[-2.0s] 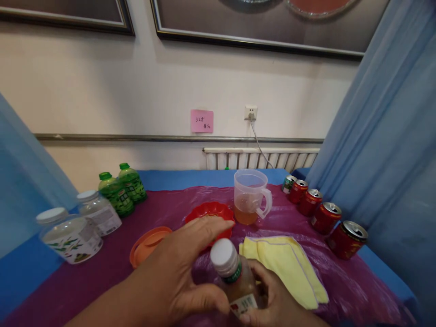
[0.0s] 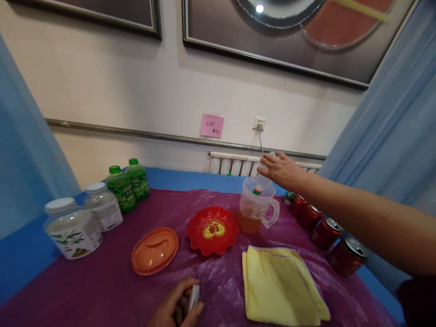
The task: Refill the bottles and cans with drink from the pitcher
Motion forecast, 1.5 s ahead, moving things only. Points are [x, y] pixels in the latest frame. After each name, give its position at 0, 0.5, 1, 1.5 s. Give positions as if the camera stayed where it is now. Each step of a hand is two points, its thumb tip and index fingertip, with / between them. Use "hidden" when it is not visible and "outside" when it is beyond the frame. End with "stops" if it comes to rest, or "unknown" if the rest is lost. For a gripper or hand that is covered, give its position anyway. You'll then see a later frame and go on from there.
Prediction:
clear tea bottle with green neck band: [264, 177] [291, 175] [231, 244] [231, 255]
white bottle cap: hidden [183, 270] [204, 246] [212, 250]
right hand: [268, 172]/[260, 171] [291, 187]/[300, 173] [230, 262]/[235, 235] [235, 267]/[236, 240]

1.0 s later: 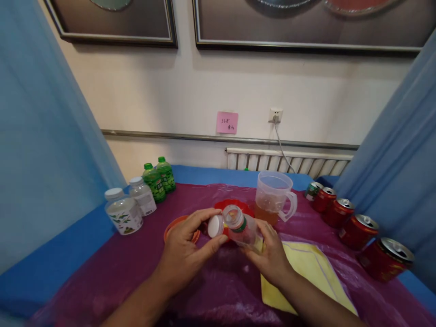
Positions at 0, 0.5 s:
clear tea bottle with green neck band: [244, 230] [242, 239]

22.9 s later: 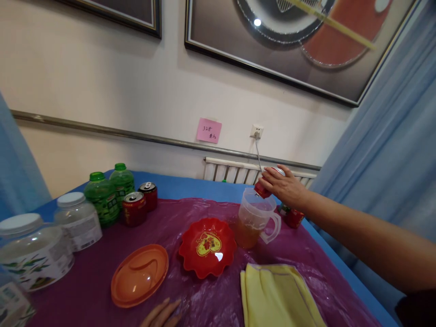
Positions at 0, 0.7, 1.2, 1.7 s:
red drink can: [268, 183] [273, 185] [200, 282] [124, 223]
right hand: [270, 186]/[260, 183] [276, 188]/[269, 181] [195, 317]/[208, 258] outside/[213, 294]

